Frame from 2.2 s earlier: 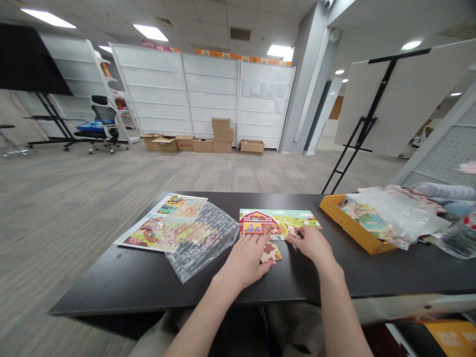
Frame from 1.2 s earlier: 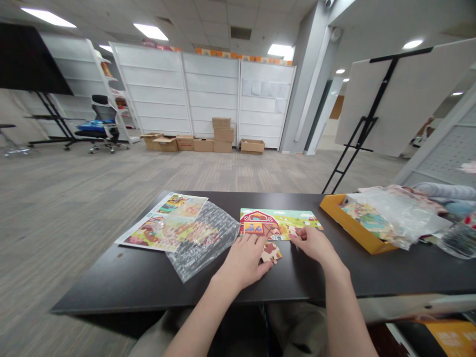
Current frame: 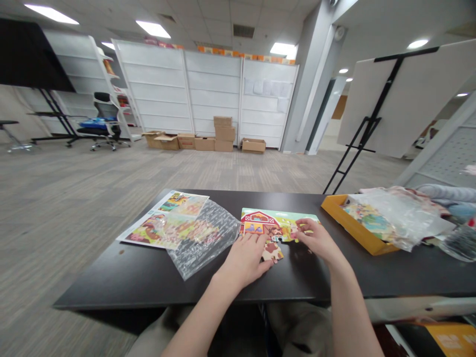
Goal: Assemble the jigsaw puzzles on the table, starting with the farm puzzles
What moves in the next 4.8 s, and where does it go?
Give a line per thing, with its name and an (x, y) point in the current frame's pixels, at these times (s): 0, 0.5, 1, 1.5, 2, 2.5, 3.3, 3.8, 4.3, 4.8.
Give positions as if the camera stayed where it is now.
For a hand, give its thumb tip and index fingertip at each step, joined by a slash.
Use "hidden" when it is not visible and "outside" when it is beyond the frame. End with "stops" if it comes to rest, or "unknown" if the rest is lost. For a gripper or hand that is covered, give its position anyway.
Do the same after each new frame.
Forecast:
clear plastic bag of puzzle pieces: (199, 236) (199, 236) (199, 236) (199, 236) (199, 236) (199, 236) (199, 236) (199, 236) (199, 232) (202, 225)
stack of farm animal puzzle pieces: (273, 252) (273, 252) (273, 252) (273, 252) (273, 252) (273, 252) (270, 253) (272, 255) (267, 234) (222, 239)
yellow-green animal puzzle piece: (292, 233) (292, 236) (291, 231) (285, 237) (277, 240) (280, 237) (279, 241) hidden hidden hidden
left hand: (273, 262)/(271, 238) (272, 261)/(270, 238) (272, 261)/(270, 239) (273, 262)/(270, 234) (273, 263)/(267, 231) (275, 261)/(268, 240) (267, 263)/(265, 234) (267, 264)/(272, 238) (243, 245)/(250, 225) (200, 230)/(201, 223)
right hand: (295, 232)/(296, 225) (300, 231)/(301, 225) (297, 229)/(304, 223) (287, 231)/(291, 230) (275, 237)/(281, 235) (283, 240)/(288, 234) (272, 247)/(276, 244) (272, 252)/(279, 249) (274, 232)/(279, 230) (228, 234)/(237, 232)

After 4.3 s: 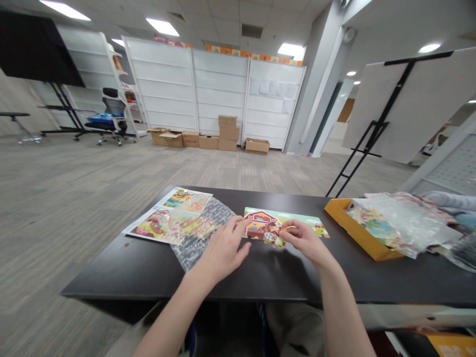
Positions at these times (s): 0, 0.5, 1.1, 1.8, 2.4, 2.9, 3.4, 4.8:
clear plastic bag of puzzle pieces: (202, 229) (205, 222) (210, 220) (200, 234) stops
stack of farm animal puzzle pieces: (269, 234) (225, 236) hidden hidden hidden hidden hidden hidden
stack of red barn puzzle pieces: hidden hidden hidden (269, 236) (276, 237) (271, 242) (270, 241) (289, 237)
left hand: (245, 243)/(253, 224) (203, 226)/(205, 220) (216, 223)/(217, 213) (262, 242)/(261, 240) (268, 252)/(264, 239) (263, 256)/(259, 241) (262, 255)/(259, 243) (264, 253)/(261, 231)
right hand: (277, 232)/(282, 231) (231, 232)/(240, 230) (227, 232)/(224, 230) (275, 241)/(280, 244) (285, 239)/(287, 230) (281, 246)/(278, 238) (285, 240)/(287, 240) (290, 233)/(295, 234)

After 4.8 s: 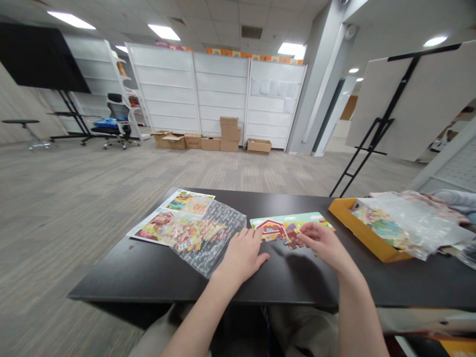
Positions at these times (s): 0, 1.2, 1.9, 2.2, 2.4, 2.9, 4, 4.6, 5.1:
partly assembled farm puzzle: (289, 221) (290, 222) (289, 223) (292, 225) (295, 229) (301, 231) (303, 230) (307, 231) (320, 232)
stack of red barn puzzle pieces: (293, 238) (277, 250) (272, 262) stops
left hand: (267, 255)/(264, 232) (267, 254)/(265, 237) (257, 242)/(253, 235) (258, 240)/(253, 236) (256, 238)/(254, 236) (258, 236)/(260, 230) (261, 231)/(262, 230) (259, 233)/(259, 232) (259, 227)/(260, 227)
right hand: (293, 235)/(299, 236) (276, 260)/(281, 252) (281, 237)/(281, 233) (283, 239)/(289, 243) (285, 237)/(289, 240) (278, 242)/(273, 237) (279, 240)/(273, 234) (280, 234)/(278, 235) (282, 226)/(282, 227)

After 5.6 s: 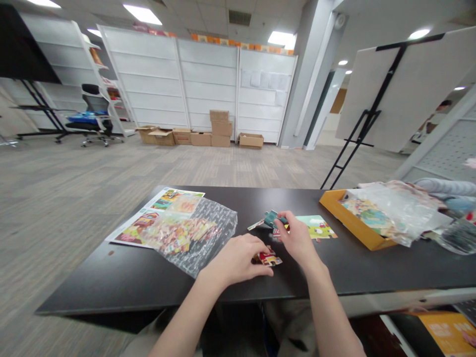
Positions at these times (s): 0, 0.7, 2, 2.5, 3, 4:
stack of red barn puzzle pieces: (268, 259) (266, 261) (266, 261) (266, 261) (266, 261) (262, 243)
barn roof and sky puzzle pieces: (269, 220) (268, 220) (247, 214) (257, 221) (278, 221) (276, 230)
left hand: (272, 266)/(270, 259) (254, 229)/(262, 220) (241, 212)/(243, 211) (250, 219)/(253, 218) (268, 238)/(271, 236) (263, 253)/(259, 233)
right hand: (277, 220)/(277, 220) (274, 219)/(275, 219) (264, 248)/(264, 250) (268, 230)/(267, 221) (281, 218)/(281, 221) (275, 224)/(272, 224)

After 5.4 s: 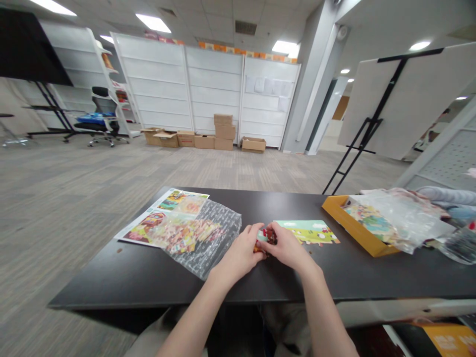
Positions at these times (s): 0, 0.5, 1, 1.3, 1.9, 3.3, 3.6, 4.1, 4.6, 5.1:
partly assembled farm puzzle: (309, 231) (309, 231) (309, 231) (309, 231) (309, 231) (296, 239) (284, 251) (280, 249) (276, 247) (275, 246)
clear plastic bag of puzzle pieces: (196, 236) (196, 236) (196, 236) (194, 230) (195, 225) (198, 236) stops
stack of red barn puzzle pieces: (264, 239) (264, 236) (258, 231) (245, 231) (218, 232) hidden hidden hidden hidden hidden
green and sky corner puzzle piece: hidden hidden hidden hidden (327, 237) (319, 232) (305, 231) (303, 234) (310, 237) (321, 248)
left hand: (262, 253)/(265, 228) (265, 250)/(269, 225) (256, 238)/(260, 220) (225, 239)/(227, 226) (214, 229)/(217, 222) (279, 248)/(280, 239) (276, 256)/(277, 247) (275, 267)/(271, 251) (271, 261)/(269, 248) (271, 261)/(269, 247)
right hand: (260, 241)/(267, 238) (261, 237)/(267, 229) (258, 232)/(256, 224) (248, 224)/(254, 221) (216, 227)/(222, 224) (310, 239)/(313, 227) (295, 239)/(293, 226) (293, 229)/(291, 228) (307, 232)/(307, 230) (284, 230)/(286, 233)

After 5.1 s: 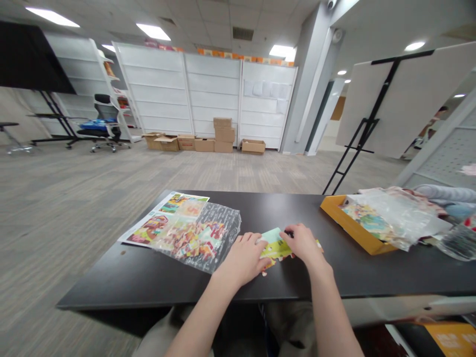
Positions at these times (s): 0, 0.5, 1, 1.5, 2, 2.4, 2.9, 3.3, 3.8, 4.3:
partly assembled farm puzzle: (273, 246) (271, 246) (268, 247) (265, 247) (269, 245) (269, 245) (269, 245) (267, 245) (263, 252) (260, 253)
green field and sky puzzle piece: (280, 241) (277, 241) (276, 238) (279, 233) (305, 236) (305, 235) (307, 237) (308, 238) (308, 238) hidden
green meadow and cloud puzzle piece: hidden hidden hidden hidden (270, 243) (270, 243) (270, 243) (268, 240) (265, 237) (282, 234)
left hand: (270, 261)/(268, 247) (271, 260)/(267, 247) (269, 259)/(265, 246) (269, 258)/(265, 245) (270, 259)/(265, 245) (270, 259)/(266, 246) (270, 252)/(265, 241) (268, 256)/(263, 248) (265, 259)/(260, 251) (267, 257)/(258, 240)
right hand: (283, 230)/(285, 233) (277, 232)/(282, 234) (278, 232)/(282, 233) (282, 227)/(283, 225) (313, 232)/(308, 230) (311, 228)/(308, 225) (291, 228)/(289, 228) (272, 230)/(273, 232) (268, 230)/(270, 226) (289, 226)/(289, 223)

